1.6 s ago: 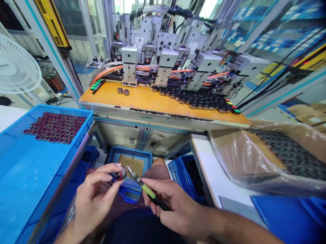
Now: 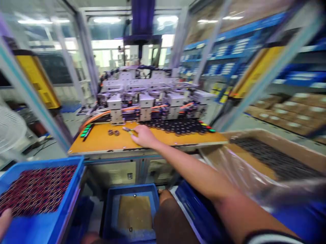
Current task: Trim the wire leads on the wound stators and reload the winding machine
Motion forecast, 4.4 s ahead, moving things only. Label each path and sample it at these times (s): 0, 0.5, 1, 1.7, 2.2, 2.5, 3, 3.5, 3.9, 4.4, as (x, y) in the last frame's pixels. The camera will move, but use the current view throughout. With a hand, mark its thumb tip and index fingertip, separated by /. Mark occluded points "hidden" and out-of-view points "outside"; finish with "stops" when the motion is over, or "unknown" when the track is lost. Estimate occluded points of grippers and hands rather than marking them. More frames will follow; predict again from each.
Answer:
green and black wire cutters: (132, 132) (138, 136) stops
wound stator with long leads: (111, 132) (111, 132) (109, 179) outside outside outside outside outside outside outside
right hand: (130, 136)/(132, 134) (136, 159)/(133, 149) (185, 219)/(178, 208) outside outside outside outside outside outside outside

